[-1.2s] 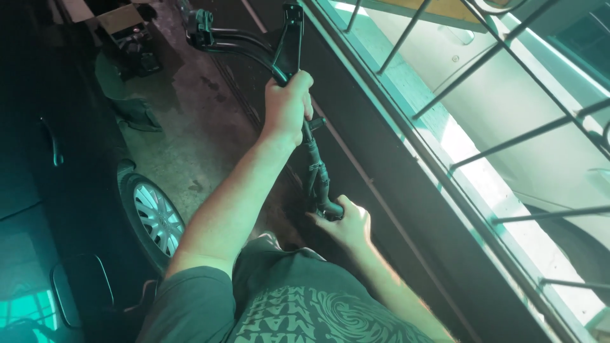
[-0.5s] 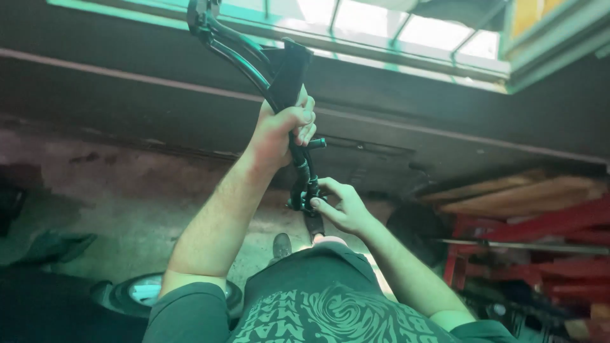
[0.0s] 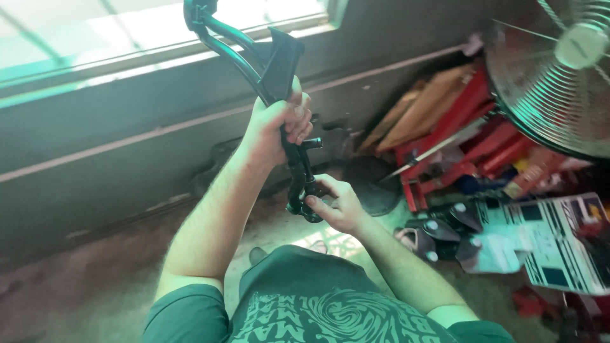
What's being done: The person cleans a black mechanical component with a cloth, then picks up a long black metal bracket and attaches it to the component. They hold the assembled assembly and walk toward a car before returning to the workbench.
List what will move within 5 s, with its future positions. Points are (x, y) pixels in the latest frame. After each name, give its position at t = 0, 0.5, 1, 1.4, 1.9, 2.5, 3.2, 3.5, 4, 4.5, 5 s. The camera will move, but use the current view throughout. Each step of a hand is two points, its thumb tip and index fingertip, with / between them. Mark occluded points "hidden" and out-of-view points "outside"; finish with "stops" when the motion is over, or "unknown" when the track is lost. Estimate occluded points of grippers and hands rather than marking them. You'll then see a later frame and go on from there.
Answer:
black metal pipe assembly with bracket: (280, 107) (409, 122) (431, 167) (436, 170) (430, 125) (391, 110) (355, 88) (335, 93) (296, 94) (263, 105) (209, 111)
left hand: (305, 114)/(289, 114) (439, 139)/(446, 110) (432, 104)/(504, 150) (455, 120)/(490, 158) (446, 100)/(464, 87) (402, 96)/(421, 110) (376, 80)/(375, 92) (362, 98)/(350, 96) (323, 98)/(310, 91) (285, 103)/(280, 101) (234, 106)/(218, 102)
right hand: (305, 197)/(301, 186) (387, 198)/(374, 198) (389, 227)/(389, 214) (395, 234)/(399, 222) (385, 201)/(383, 189) (397, 186)/(362, 174) (343, 194)/(336, 184) (309, 198)/(310, 184) (316, 201)/(326, 208) (299, 190)/(320, 190) (266, 171)/(263, 164)

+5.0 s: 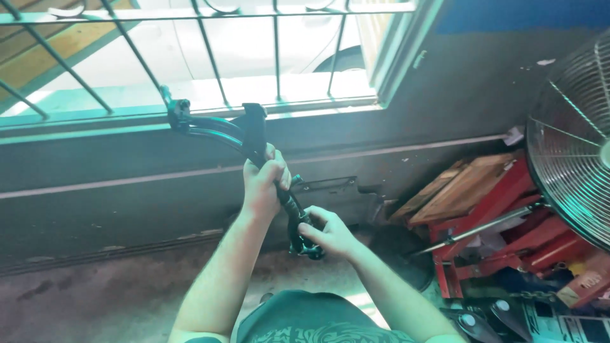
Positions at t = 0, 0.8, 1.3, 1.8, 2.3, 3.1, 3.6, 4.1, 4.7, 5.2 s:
black metal pipe assembly with bracket: (261, 164) (222, 159) (224, 157) (237, 170) (434, 313) hidden hidden hidden hidden hidden
left hand: (284, 164)/(272, 158) (246, 167)/(228, 160) (248, 165)/(234, 160) (255, 182)/(244, 172) outside unknown
right hand: (298, 226)/(296, 219) (279, 216)/(273, 213) (271, 220)/(268, 220) (264, 258)/(265, 244) outside outside unknown

